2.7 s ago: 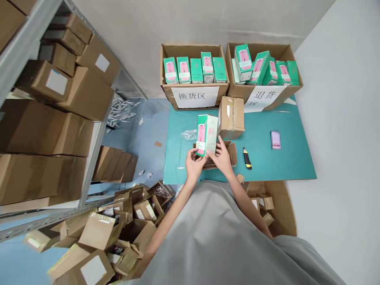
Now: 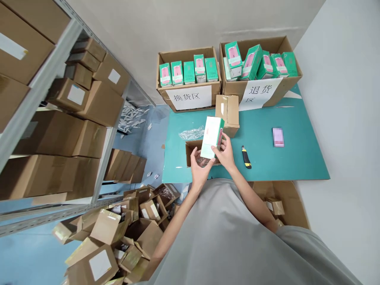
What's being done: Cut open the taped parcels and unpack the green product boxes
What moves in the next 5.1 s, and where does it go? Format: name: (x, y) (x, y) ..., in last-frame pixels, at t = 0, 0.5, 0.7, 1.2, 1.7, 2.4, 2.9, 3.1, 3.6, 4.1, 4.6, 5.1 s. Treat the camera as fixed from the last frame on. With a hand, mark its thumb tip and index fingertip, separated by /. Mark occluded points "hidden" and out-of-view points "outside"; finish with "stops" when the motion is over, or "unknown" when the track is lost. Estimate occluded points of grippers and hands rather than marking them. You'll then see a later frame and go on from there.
green product box with pink picture: (212, 138) (209, 138) (210, 139) (212, 138) (212, 138) (211, 140) (214, 139) (210, 143) (209, 142) (203, 155) (213, 143) (209, 141)
left hand: (213, 157)/(198, 148) (211, 156)/(199, 149) (214, 159)/(197, 148) (209, 156)/(204, 151) (213, 158)/(198, 147) (213, 158)/(198, 146) (212, 158)/(200, 148) (201, 156)/(201, 156) (198, 155)/(201, 156) (192, 135)/(196, 141) (196, 148)/(194, 140) (201, 143)/(197, 148)

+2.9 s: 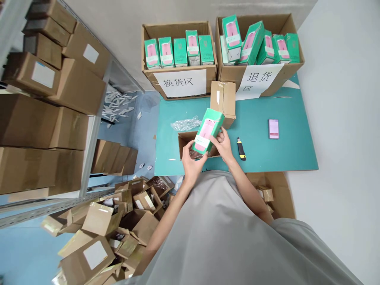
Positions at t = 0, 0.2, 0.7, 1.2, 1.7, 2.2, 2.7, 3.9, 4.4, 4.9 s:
green product box with pink picture: (208, 131) (205, 135) (204, 133) (197, 147) (208, 135) (203, 132) (205, 131) (203, 53) (208, 53) (208, 53)
left hand: (207, 151)/(194, 141) (195, 149)/(194, 149) (192, 148)/(195, 149) (185, 127)/(190, 133) (189, 140)/(187, 132) (194, 135)/(190, 141) (186, 132)/(186, 135) (197, 58)/(196, 56) (177, 125)/(176, 123) (177, 130)/(179, 128)
right hand: (210, 135)/(217, 122) (215, 129)/(217, 118) (212, 120)/(212, 114) (204, 168)/(207, 162) (218, 144)/(224, 137) (214, 115)/(211, 124) (221, 118)/(221, 119) (199, 48)/(202, 54) (209, 116)/(209, 120) (210, 121)/(209, 121)

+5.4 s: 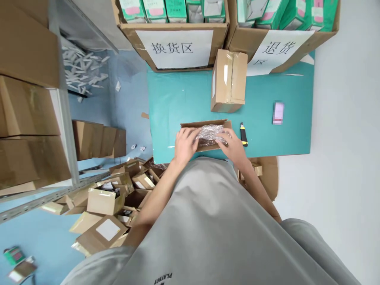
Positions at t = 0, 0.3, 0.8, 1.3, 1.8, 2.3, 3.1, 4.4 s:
open cardboard box: (205, 136) (205, 136) (205, 136) (205, 136) (201, 143) (141, 209) outside hidden
clear plastic wrap: (210, 134) (208, 133) (207, 135) (201, 136) (201, 136) (201, 136) (201, 136) hidden
left hand: (197, 138)/(202, 130) (201, 137)/(205, 129) (201, 138)/(205, 135) (171, 142)/(174, 140) (173, 156)/(182, 151) (119, 246)/(133, 227) (119, 258)/(122, 253) (224, 163)/(225, 155)
right hand: (216, 139)/(212, 134) (217, 138)/(215, 127) (218, 142)/(214, 135) (238, 133)/(234, 133) (219, 140)/(214, 138) (152, 197)/(159, 187) unknown

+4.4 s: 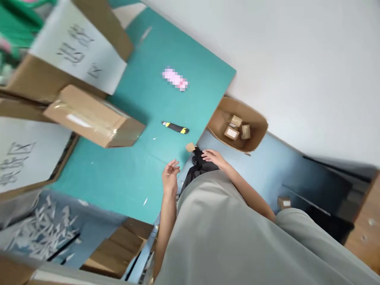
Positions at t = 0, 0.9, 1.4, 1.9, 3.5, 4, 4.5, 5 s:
small taped parcel with white label: (232, 133) (232, 133) (232, 133) (229, 133) (168, 152) (148, 170) stops
left hand: (179, 169)/(175, 161) (227, 144)/(226, 140) (225, 137)/(224, 136) (226, 135)/(225, 132) (178, 132)/(168, 129) (231, 128)/(229, 126) (230, 122)/(228, 118) (233, 127)/(232, 123)
right hand: (203, 152)/(202, 153) (247, 154)/(245, 154) (237, 141)/(237, 142) (232, 138)/(232, 138) (199, 145)/(195, 140) (245, 129)/(243, 130) (237, 124)/(237, 123) (240, 129)/(239, 130)

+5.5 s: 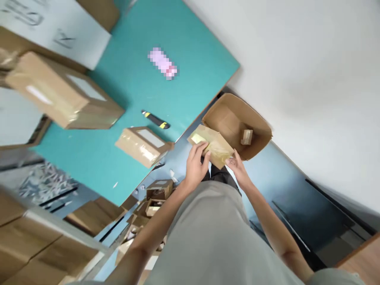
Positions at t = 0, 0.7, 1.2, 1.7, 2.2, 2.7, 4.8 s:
small taped parcel with white label: (142, 146) (142, 146) (142, 146) (142, 146) (142, 146) (142, 146) (72, 171)
small parcel with yellowish tape: (211, 146) (133, 138) (148, 133) (148, 133) (148, 133) (148, 133) (84, 151)
small taped cardboard parcel: (247, 137) (247, 137) (247, 137) (245, 136) (243, 136) (227, 144) (55, 193)
left hand: (209, 152)/(210, 143) (144, 159)/(135, 150) (229, 147)/(231, 142) (237, 139)/(238, 137) (230, 144)/(231, 143) (226, 151)/(218, 149) (54, 200)/(57, 198)
right hand: (224, 160)/(228, 146) (152, 157)/(151, 142) (235, 148)/(235, 147) (240, 141)/(249, 141) (239, 140)/(246, 140) (230, 156)/(238, 149) (73, 169)/(84, 149)

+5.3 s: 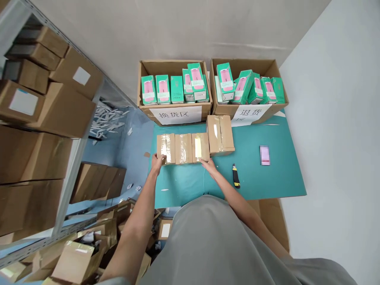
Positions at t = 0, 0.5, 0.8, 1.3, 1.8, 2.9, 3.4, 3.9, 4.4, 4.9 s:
large taped cardboard parcel: (220, 135) (220, 135) (223, 134) (220, 163) (203, 176) (200, 180) (199, 182) (198, 180) (195, 186) (197, 179)
small taped parcel with white label: (183, 148) (186, 136) stops
small parcel with yellowish tape: (201, 147) (203, 137) stops
small taped cardboard parcel: (166, 148) (168, 133) (170, 135) stops
left hand: (165, 155)/(160, 153) (172, 140)/(162, 134) (215, 152)/(213, 144) (209, 170)/(205, 160) (176, 187)/(174, 179) (183, 200)/(182, 191) (176, 195)/(178, 190) (179, 200)/(180, 194) (173, 188)/(174, 186) (174, 195)/(172, 186)
right hand: (198, 157)/(201, 155) (201, 151)/(202, 153) (234, 145)/(236, 144) (228, 178)/(228, 173) (222, 183)/(225, 175) (215, 196)/(216, 188) (221, 191)/(220, 184) (215, 196)/(214, 191) (215, 187)/(216, 181) (217, 194)/(217, 186)

